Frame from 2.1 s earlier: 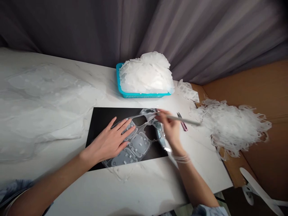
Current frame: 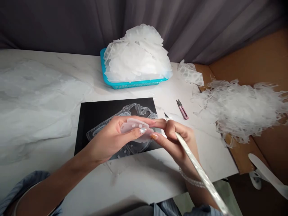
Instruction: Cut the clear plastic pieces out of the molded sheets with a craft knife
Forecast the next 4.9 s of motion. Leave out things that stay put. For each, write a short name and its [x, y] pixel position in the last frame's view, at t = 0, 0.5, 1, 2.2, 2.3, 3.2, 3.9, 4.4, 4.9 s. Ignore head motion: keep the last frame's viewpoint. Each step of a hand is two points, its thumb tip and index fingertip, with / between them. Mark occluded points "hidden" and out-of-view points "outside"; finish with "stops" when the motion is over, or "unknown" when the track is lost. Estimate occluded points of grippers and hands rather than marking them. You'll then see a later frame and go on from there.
craft knife with a pale handle: [194, 161] [198, 163] [161, 165] [206, 145] [204, 145] [217, 89] [185, 55] [152, 116] [172, 106]
clear molded plastic sheet: [121, 127] [121, 127] [121, 127] [121, 127] [121, 127] [121, 127] [121, 127] [122, 137] [133, 130]
clear studded plastic piece: [137, 130] [138, 130] [138, 127] [147, 126] [147, 125] [191, 69] hidden hidden hidden
clear studded plastic piece: [118, 124] [118, 124] [118, 124] [118, 124] [118, 124] [118, 124] [118, 124] [121, 125] [129, 115]
clear studded plastic piece: [135, 141] [135, 141] [135, 141] [135, 141] [135, 141] [135, 141] [135, 141] [136, 142] [144, 131]
clear studded plastic piece: [117, 152] [117, 152] [117, 152] [117, 152] [117, 152] [117, 152] [117, 152] [117, 153] [132, 145]
left hand: [149, 128]/[155, 124] [149, 126]/[154, 121] [135, 120]/[146, 115] [137, 116]/[141, 118] [137, 115]/[140, 117] [111, 95]/[122, 101] [101, 98]/[112, 102] [116, 116]/[117, 118] [114, 112]/[120, 111]
right hand: [154, 131]/[178, 144] [156, 129]/[180, 139] [140, 148]/[155, 157] [162, 124]/[175, 132] [159, 128]/[174, 132] [210, 63]/[220, 79] [174, 46]/[178, 55] [150, 109]/[153, 110] [170, 98]/[168, 100]

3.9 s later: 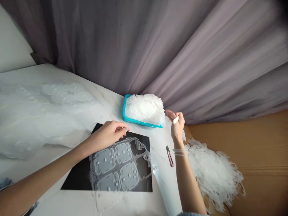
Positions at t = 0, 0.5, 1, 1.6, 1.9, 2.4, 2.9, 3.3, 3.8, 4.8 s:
craft knife with a pale handle: [176, 120] [148, 153] [164, 149] [144, 153] [142, 154] [141, 158] [126, 175] [120, 176] [195, 163] [181, 151]
clear molded plastic sheet: [118, 166] [119, 167] [130, 162] [129, 158] [129, 158] [129, 158] [129, 158] [129, 158] [129, 161] [130, 166]
clear studded plastic piece: [123, 152] [123, 153] [131, 147] [130, 145] [130, 145] [130, 145] [130, 145] [130, 145] [175, 153] [146, 147]
clear studded plastic piece: [129, 175] [129, 176] [140, 165] hidden hidden hidden hidden hidden [140, 163] hidden
clear studded plastic piece: [108, 183] [108, 184] [126, 178] stops
left hand: [128, 128]/[129, 133] [121, 144]/[120, 146] [121, 139]/[125, 140] [121, 165]/[127, 154] [119, 166]/[126, 154] [118, 166]/[124, 156] [118, 166]/[122, 154] [117, 166]/[122, 155] [117, 167]/[124, 155] [139, 141]/[142, 138]
right hand: [171, 114]/[172, 118] [147, 146]/[149, 148] [164, 142]/[162, 143] [132, 150]/[128, 150] [130, 150]/[126, 150] [130, 153]/[126, 154] [124, 162]/[120, 153] [124, 159]/[119, 149] [186, 151]/[185, 152] [173, 145]/[165, 143]

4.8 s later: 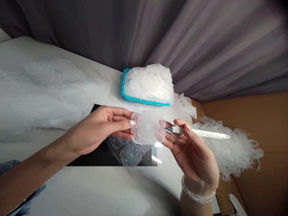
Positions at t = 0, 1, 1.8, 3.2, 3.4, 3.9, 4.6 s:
craft knife with a pale handle: [197, 133] [194, 133] [193, 133] [180, 150] [175, 151] [181, 157] [185, 153]
clear molded plastic sheet: [128, 147] [128, 147] [128, 147] [132, 143] [131, 141] [134, 142] [138, 143]
left hand: [137, 121]/[142, 118] [138, 123]/[145, 117] [137, 121]/[140, 117] [135, 139]/[138, 141] [131, 140]/[135, 136] [138, 127]/[138, 132] [153, 127]/[161, 127]
right hand: [185, 125]/[173, 123] [181, 126]/[174, 124] [181, 126]/[174, 124] [165, 135]/[162, 130] [160, 140]/[160, 136] [163, 145]/[164, 139] [170, 143]/[164, 145]

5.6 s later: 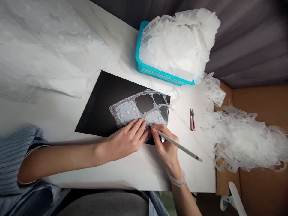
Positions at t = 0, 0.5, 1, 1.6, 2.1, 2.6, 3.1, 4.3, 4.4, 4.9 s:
craft knife with a pale handle: [176, 144] [174, 151] [168, 157] [154, 160] [170, 136] [233, 141] [196, 161] [210, 165] stops
clear molded plastic sheet: [142, 114] [142, 114] [142, 114] [142, 114] [143, 115] [148, 116] [150, 109] stops
clear studded plastic piece: [155, 119] [155, 119] [155, 119] [155, 119] [160, 118] [189, 126] [156, 126] [163, 128] stops
left hand: [140, 138]/[149, 129] [139, 138]/[147, 128] [139, 137]/[147, 128] [138, 138]/[144, 129] [140, 138]/[147, 128] [158, 129]/[154, 132] [165, 129]/[166, 131] [173, 134]/[179, 127] [172, 134]/[178, 128] [171, 121]/[179, 120]
right hand: [154, 130]/[150, 130] [155, 133]/[151, 132] [154, 134]/[148, 134] [148, 136]/[142, 130] [168, 128]/[162, 124] [213, 132]/[213, 130] [179, 125]/[183, 135] [175, 141]/[198, 159] [176, 139]/[199, 159] [183, 138]/[202, 160]

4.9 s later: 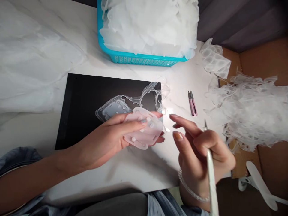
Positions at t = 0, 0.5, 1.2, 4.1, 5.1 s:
craft knife with a pale handle: [211, 171] [183, 175] [211, 164] [183, 154] hidden
clear studded plastic piece: [143, 128] [142, 127] [156, 126] hidden hidden
left hand: [150, 119]/[163, 114] [140, 108]/[152, 107] [146, 118]/[148, 134] [125, 99]/[127, 86] unknown
right hand: [173, 136]/[199, 162] [156, 141]/[175, 166] [174, 126]/[195, 147] [156, 128]/[169, 135] unknown

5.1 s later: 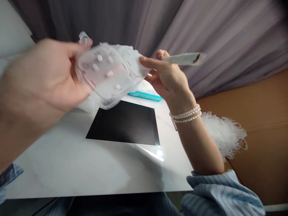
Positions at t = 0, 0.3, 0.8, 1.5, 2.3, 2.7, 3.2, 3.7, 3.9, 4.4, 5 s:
craft knife with a pale handle: [181, 59] [155, 120] [169, 119] [160, 121] [161, 127] [160, 137] [153, 137] [160, 120] [181, 110] [188, 110] [172, 130]
clear molded plastic sheet: [115, 69] [124, 117] [123, 114] [120, 115] [120, 115] [120, 115] [120, 115] [120, 116] stops
clear studded plastic piece: [133, 62] [140, 117] [141, 117] [140, 118] [140, 118] [140, 118] [140, 118] [140, 116] [164, 112] [156, 111] [143, 123]
left hand: [97, 53]/[104, 51] [119, 130]/[112, 120] [142, 141]/[145, 133] [141, 139]/[138, 126] [140, 140]/[138, 126] [140, 141]/[137, 126] [141, 141]/[135, 127] [140, 140]/[137, 125] [140, 141]/[138, 125] [144, 109]/[154, 125] [150, 120]/[150, 126]
right hand: [145, 59]/[155, 64] [145, 113]/[154, 112] [153, 111]/[146, 111] [142, 122]/[139, 124] [142, 124]/[140, 126] [143, 128]/[138, 126] [140, 128]/[136, 125] [147, 116]/[143, 116] [172, 107]/[169, 109] [170, 110]/[166, 111] [152, 118]/[164, 121]

